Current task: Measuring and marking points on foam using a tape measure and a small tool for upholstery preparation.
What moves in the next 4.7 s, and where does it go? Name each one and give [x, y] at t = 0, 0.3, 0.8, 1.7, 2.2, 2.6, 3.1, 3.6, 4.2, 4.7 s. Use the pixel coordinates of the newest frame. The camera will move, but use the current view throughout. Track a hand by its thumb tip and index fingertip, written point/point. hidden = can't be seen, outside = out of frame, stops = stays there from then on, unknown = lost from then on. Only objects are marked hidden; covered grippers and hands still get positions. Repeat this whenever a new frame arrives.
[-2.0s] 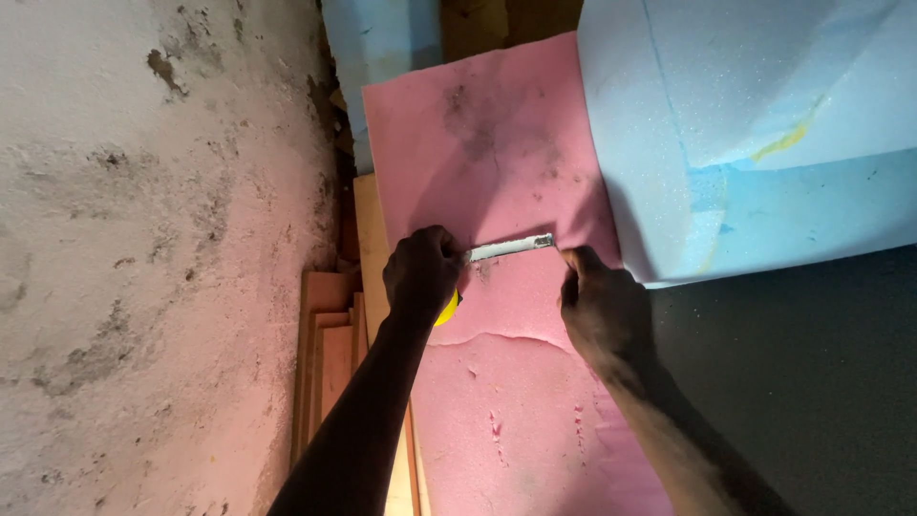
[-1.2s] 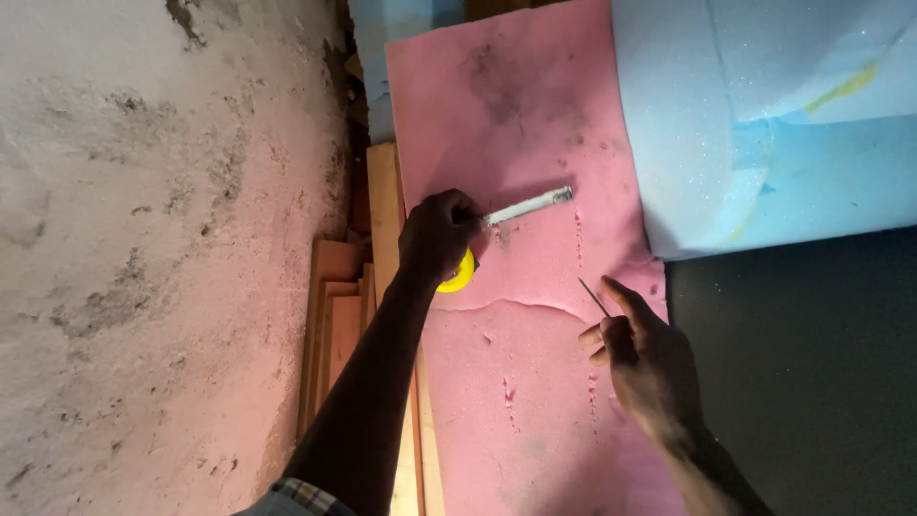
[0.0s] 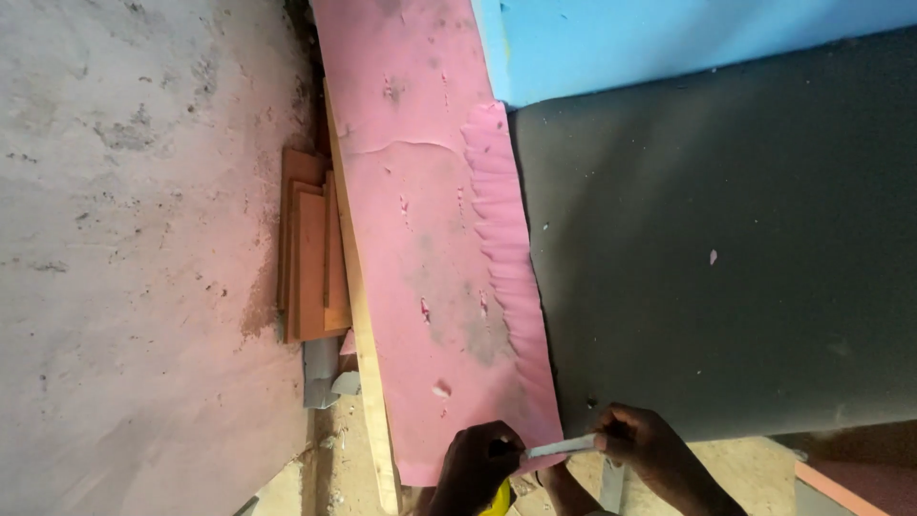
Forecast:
yellow tape measure: [499, 499] outside [501, 463] [509, 456] [506, 455] [508, 508] [568, 438] [555, 485] stops
thin metal nail: [588, 414] [597, 476] [570, 450] [610, 481] [602, 471] [619, 472] [648, 488] [646, 461] [639, 433] [640, 443]
left hand: [517, 459]/[521, 455] [487, 496]/[493, 495] [487, 462]/[487, 467] [492, 456]/[491, 460] [487, 455]/[488, 461] [517, 474]/[517, 478] [547, 440]/[545, 435] [546, 437]/[548, 440] stops
right hand: [591, 441]/[598, 443] [596, 489]/[601, 488] [577, 459]/[576, 461] [616, 497]/[605, 474] [606, 485]/[600, 477] [620, 483]/[615, 485] [655, 501]/[646, 504] [649, 475]/[652, 467] [644, 448]/[639, 446] [647, 454]/[645, 455]

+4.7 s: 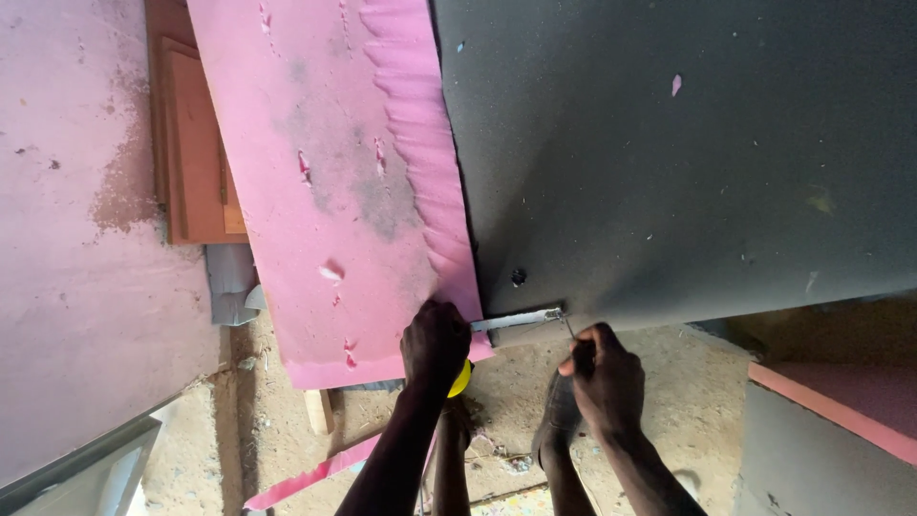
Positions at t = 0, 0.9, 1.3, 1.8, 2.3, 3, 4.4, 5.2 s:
yellow tape measure: [460, 378] [427, 337] [470, 220] [440, 271] [444, 265] [442, 269] [413, 141] [409, 138]
thin metal nail: [570, 330] [612, 340] [592, 277] [550, 202] [551, 190] [552, 202] [533, 54] [526, 42]
left hand: [453, 321]/[456, 331] [444, 281]/[442, 291] [437, 214]/[440, 222] [438, 214]/[440, 221] [439, 213]/[439, 221] [444, 215]/[443, 222] [422, 91]/[415, 97] [416, 89]/[411, 91]
right hand: [577, 341]/[576, 344] [625, 356]/[619, 359] [605, 287]/[603, 292] [560, 216]/[553, 225] [556, 204]/[551, 212] [552, 209]/[552, 213] [534, 67]/[534, 73] [529, 51]/[525, 60]

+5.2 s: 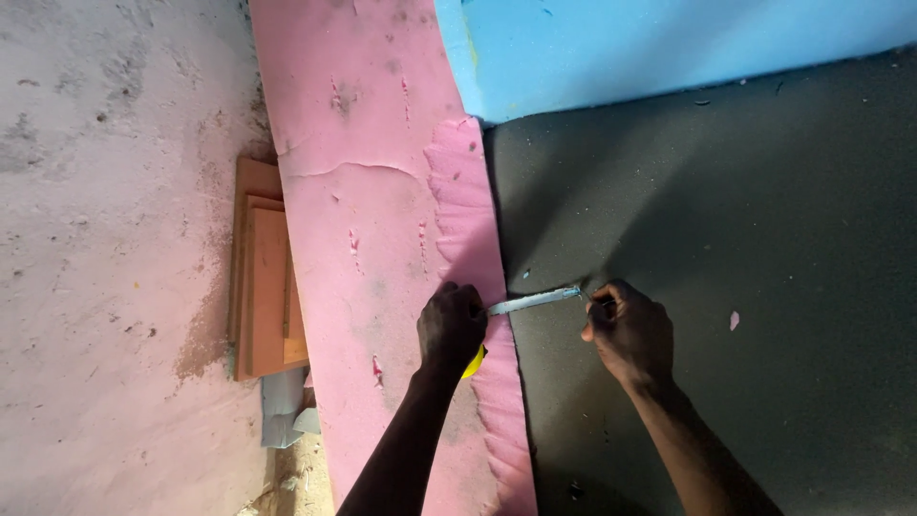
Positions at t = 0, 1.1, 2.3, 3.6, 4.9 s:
yellow tape measure: [474, 360] [438, 252] [445, 237] [444, 233] [516, 224]
thin metal nail: [589, 297] [595, 288] [564, 165] [593, 222] [670, 171]
left hand: [482, 313]/[478, 314] [461, 209]/[462, 206] [458, 190]/[457, 192] [454, 182]/[455, 189] [538, 173]/[541, 173]
right hand: [592, 308]/[587, 311] [608, 299]/[601, 300] [571, 174]/[569, 172] [597, 228]/[601, 222] [676, 182]/[673, 184]

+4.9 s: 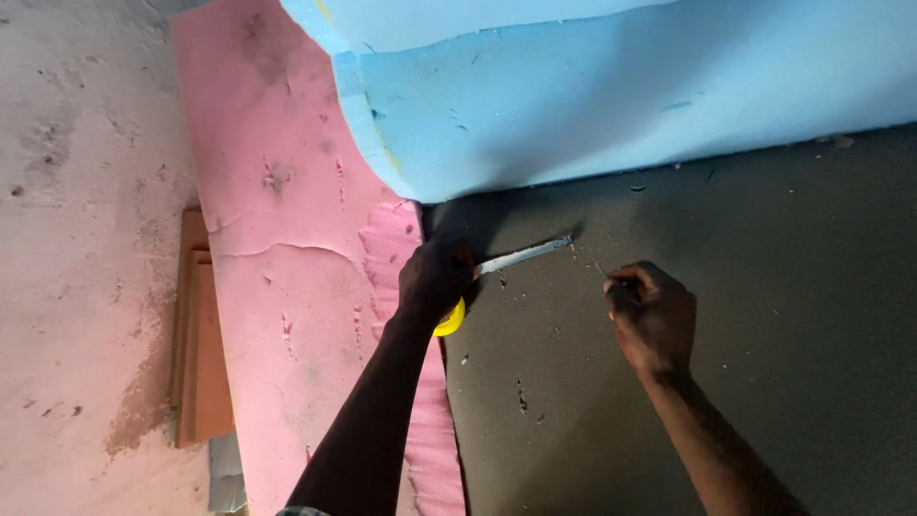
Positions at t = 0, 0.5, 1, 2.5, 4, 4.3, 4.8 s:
yellow tape measure: [451, 318] [450, 312] [450, 310] [475, 461] [481, 463] [479, 456] outside
thin metal nail: [602, 271] [577, 249] [584, 265] [652, 357] [617, 412] [616, 440] outside
left hand: [472, 267]/[478, 264] [473, 263]/[474, 260] [472, 262]/[475, 259] [501, 398]/[503, 401] [502, 403]/[504, 398] [502, 400]/[503, 395] outside
right hand: [607, 284]/[605, 284] [581, 258]/[579, 257] [592, 276]/[588, 275] [664, 366]/[658, 371] [625, 425]/[622, 422] [624, 462]/[620, 455] outside

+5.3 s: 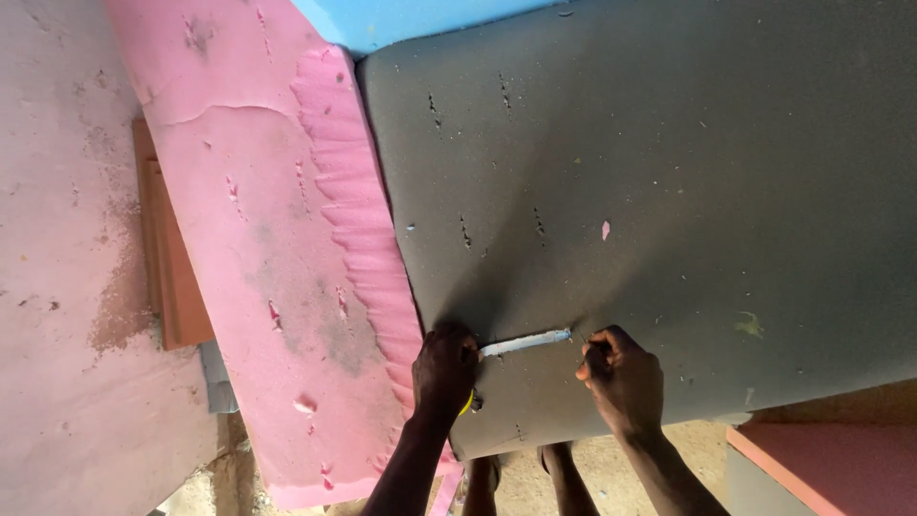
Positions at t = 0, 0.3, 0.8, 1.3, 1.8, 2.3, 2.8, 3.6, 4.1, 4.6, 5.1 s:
yellow tape measure: [467, 403] [468, 401] [465, 401] [476, 483] [512, 440] [515, 438] [514, 437] [490, 467] [437, 284] [433, 148] [443, 123]
thin metal nail: [586, 341] [576, 333] [574, 334] [610, 403] [610, 427] [602, 430] [609, 460] [652, 410] [627, 275] [606, 157] [597, 152]
left hand: [474, 353]/[473, 356] [480, 356]/[476, 354] [474, 355]/[473, 354] [492, 437]/[492, 439] [496, 444]/[500, 444] [499, 439]/[498, 446] [504, 442]/[499, 442] [502, 421]/[498, 418] [448, 247]/[446, 231] [454, 99]/[454, 95] [468, 69]/[470, 73]
right hand: [593, 346]/[585, 354] [582, 345]/[578, 347] [583, 339]/[578, 343] [619, 416]/[615, 418] [618, 436]/[615, 433] [609, 440]/[608, 437] [616, 470]/[611, 472] [671, 432]/[658, 433] [590, 251]/[611, 188] [618, 167]/[615, 168] [606, 167]/[602, 167]

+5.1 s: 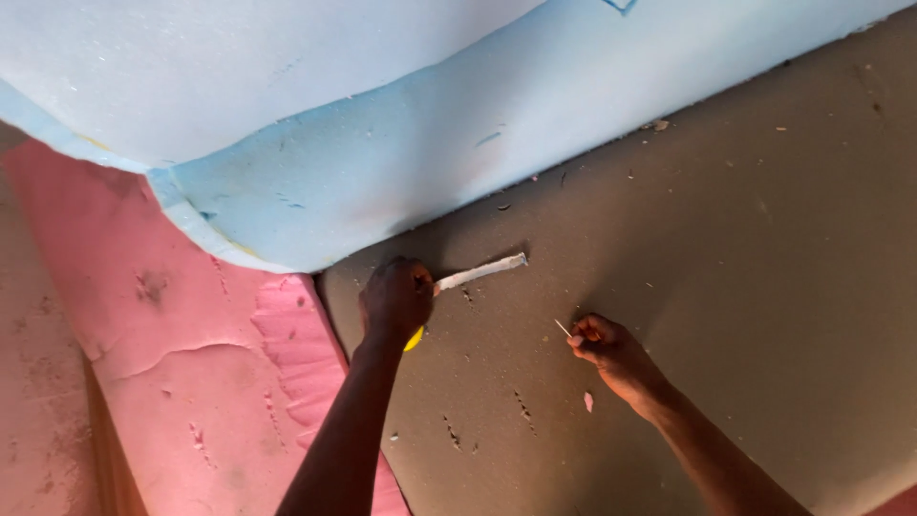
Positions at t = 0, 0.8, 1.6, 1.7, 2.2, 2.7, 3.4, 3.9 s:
yellow tape measure: [414, 338] [426, 341] [422, 339] [420, 339] [528, 408] [517, 413] [515, 411] outside
thin metal nail: [563, 328] [530, 252] [536, 265] [547, 286] [618, 361] [609, 380] [606, 380] [668, 428]
left hand: [429, 285]/[431, 285] [435, 289]/[435, 291] [435, 287]/[433, 287] [435, 287]/[433, 287] [514, 414]/[513, 416] [495, 417]/[504, 422] [500, 417]/[502, 420] [523, 469]/[529, 471]
right hand: [575, 342]/[571, 342] [539, 256]/[534, 260] [544, 271]/[539, 278] [556, 298]/[553, 301] [633, 374]/[629, 384] [626, 392]/[616, 398] [616, 389]/[613, 401] [670, 432]/[668, 440]

